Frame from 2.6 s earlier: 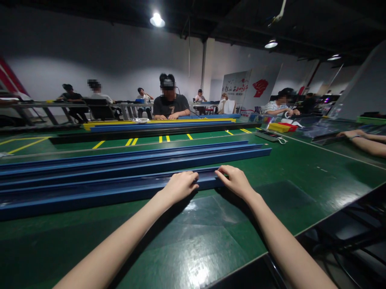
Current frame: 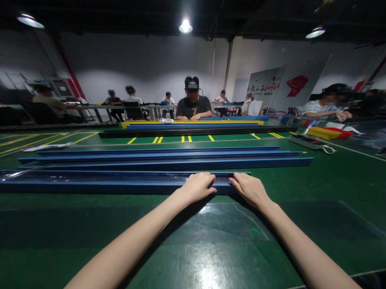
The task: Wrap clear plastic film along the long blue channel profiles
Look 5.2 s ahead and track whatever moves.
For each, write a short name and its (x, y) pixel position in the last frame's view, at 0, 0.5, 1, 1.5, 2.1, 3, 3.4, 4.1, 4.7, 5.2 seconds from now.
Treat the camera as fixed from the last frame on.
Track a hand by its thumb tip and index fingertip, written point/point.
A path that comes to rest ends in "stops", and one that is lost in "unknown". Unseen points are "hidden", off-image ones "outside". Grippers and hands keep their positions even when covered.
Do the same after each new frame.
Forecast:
long blue channel profile lined with clear film: (115, 183) (107, 183) (106, 184) (109, 183) (108, 183) (111, 185) (113, 184) (114, 183) (117, 184) (125, 182)
left hand: (215, 191)/(212, 186) (205, 192)/(199, 187) (206, 192)/(199, 188) (206, 192)/(199, 187) (205, 193)/(198, 188) (206, 192)/(198, 188) (206, 191)/(197, 185) (206, 191)/(197, 186) (206, 192)/(200, 185) (201, 191)/(197, 185)
right hand: (231, 179)/(235, 183) (231, 177)/(235, 184) (226, 175)/(231, 181) (215, 174)/(221, 182) (220, 174)/(225, 181) (222, 174)/(226, 182) (220, 175)/(226, 182) (216, 174)/(219, 182) (221, 175)/(224, 183) (235, 172)/(239, 181)

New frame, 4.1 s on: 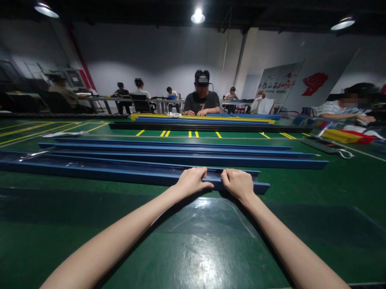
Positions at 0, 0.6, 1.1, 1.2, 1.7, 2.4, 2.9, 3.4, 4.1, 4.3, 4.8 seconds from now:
long blue channel profile lined with clear film: (125, 172) (128, 173) (135, 172) (137, 172) (140, 172) stops
right hand: (224, 171)/(226, 178) (228, 171)/(231, 180) (244, 170)/(246, 179) (248, 170)/(250, 179) (248, 170)/(251, 178) (231, 169)/(233, 177) (231, 169)/(233, 178) (231, 169)/(233, 178) (231, 170)/(232, 178) (231, 170)/(232, 178) (226, 169)/(229, 175)

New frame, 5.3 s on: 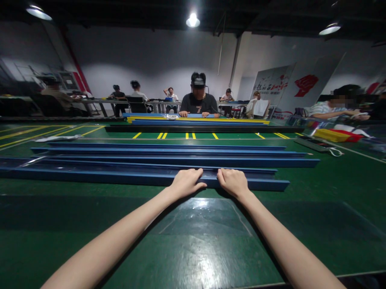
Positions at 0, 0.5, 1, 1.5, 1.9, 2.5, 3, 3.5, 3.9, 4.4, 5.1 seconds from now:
long blue channel profile lined with clear film: (136, 176) (140, 175) (147, 176) (147, 176) (148, 176) (148, 176) (148, 176) (151, 176) (156, 176) stops
right hand: (219, 170)/(222, 178) (226, 171)/(229, 178) (237, 170)/(240, 178) (228, 169)/(231, 177) (228, 170)/(231, 178) (224, 169)/(226, 176) (224, 169)/(227, 178) (228, 169)/(231, 178) (241, 169)/(244, 178) (239, 169)/(242, 179) (224, 169)/(227, 177)

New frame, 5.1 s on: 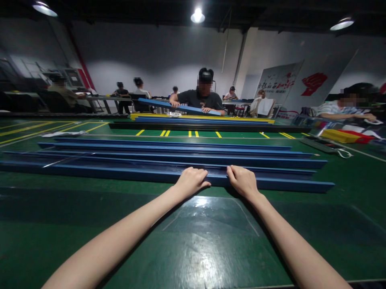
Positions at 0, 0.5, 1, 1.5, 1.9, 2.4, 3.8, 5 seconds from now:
right hand: (227, 168)/(230, 176) (227, 168)/(230, 176) (220, 178)/(227, 178) stops

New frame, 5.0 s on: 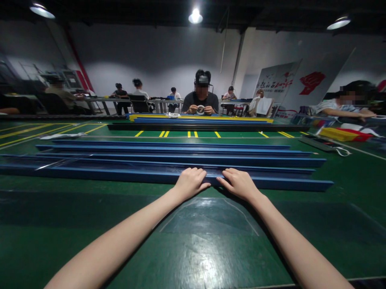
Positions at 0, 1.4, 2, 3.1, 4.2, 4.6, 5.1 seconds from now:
long blue channel profile lined with clear film: (160, 174) (160, 175) (160, 175) (163, 174) (172, 174) (171, 174) (179, 174)
left hand: (211, 185)/(203, 179) (211, 185)/(203, 179) (211, 185)/(203, 179) (211, 183)/(204, 176) (211, 183)/(202, 175) (211, 183)/(203, 173) (211, 184)/(206, 172)
right hand: (218, 178)/(224, 181) (218, 178)/(224, 181) (218, 179)/(224, 181) (225, 178)/(233, 180) (224, 180)/(230, 179) (221, 179)/(228, 178) (235, 178)/(242, 180)

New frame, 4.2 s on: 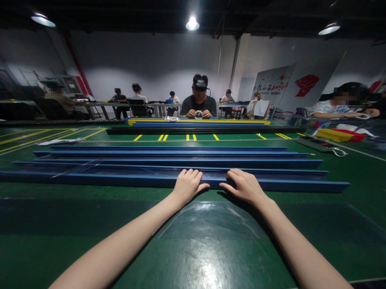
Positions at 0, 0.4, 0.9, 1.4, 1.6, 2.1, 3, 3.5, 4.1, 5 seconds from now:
long blue channel profile lined with clear film: (170, 178) (170, 178) (177, 178) (181, 178) stops
right hand: (222, 183)/(229, 182) (219, 182)/(226, 181) (233, 181)/(240, 182) (234, 181)/(239, 181) (229, 183)/(230, 180) (227, 184)/(223, 176) (224, 184)/(221, 178) (225, 182)/(227, 183) stops

